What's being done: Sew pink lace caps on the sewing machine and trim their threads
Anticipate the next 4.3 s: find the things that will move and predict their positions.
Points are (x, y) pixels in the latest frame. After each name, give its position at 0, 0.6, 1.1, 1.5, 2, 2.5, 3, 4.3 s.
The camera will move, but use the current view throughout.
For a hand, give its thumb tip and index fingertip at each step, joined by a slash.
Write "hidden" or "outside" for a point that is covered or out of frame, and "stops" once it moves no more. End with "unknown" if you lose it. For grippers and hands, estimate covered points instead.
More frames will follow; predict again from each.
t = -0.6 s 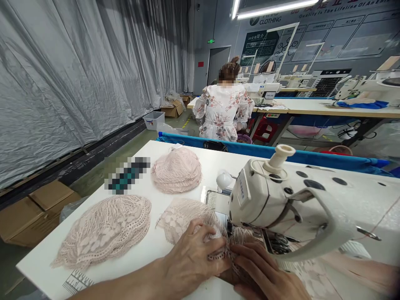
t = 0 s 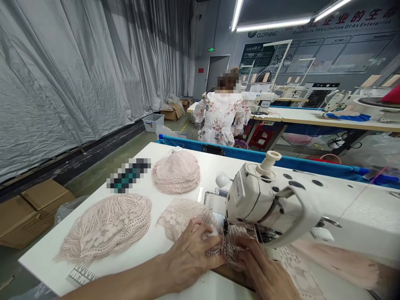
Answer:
left hand: (212, 257)/(226, 257) (214, 256)/(226, 256) (213, 257)/(228, 257) (210, 256)/(230, 256) (211, 257)/(229, 256) (210, 256)/(226, 257) (212, 255)/(229, 256) (221, 264)/(223, 247)
right hand: (247, 258)/(232, 252) (256, 271)/(235, 255) (253, 264)/(244, 266) (265, 269)/(238, 256) (245, 257)/(235, 246) (245, 275)/(243, 287) (237, 266)/(229, 260) (234, 265)/(228, 246)

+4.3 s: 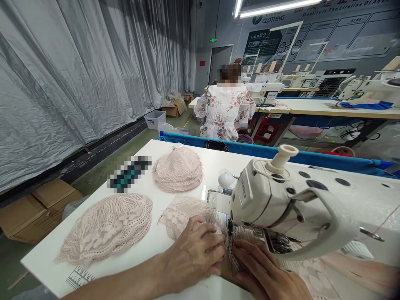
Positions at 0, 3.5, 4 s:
left hand: (225, 269)/(227, 250) (225, 266)/(227, 250) (220, 255)/(224, 254)

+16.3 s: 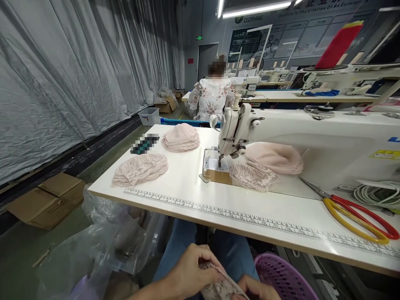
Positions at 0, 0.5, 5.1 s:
pink lace cap: (220, 284) (202, 244) (202, 160)
left hand: (222, 278)/(226, 276) (205, 246)/(209, 248) (226, 170)/(224, 167)

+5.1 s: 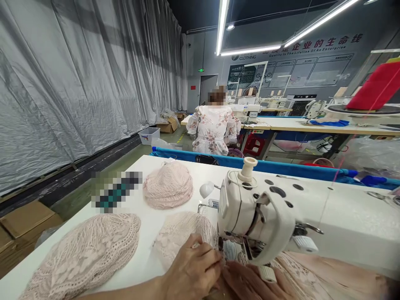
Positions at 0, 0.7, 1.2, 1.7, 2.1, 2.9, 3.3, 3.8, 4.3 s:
left hand: (227, 276)/(223, 263) (228, 281)/(222, 266) (228, 281)/(220, 265) (224, 272)/(219, 265) (221, 263)/(221, 264) stops

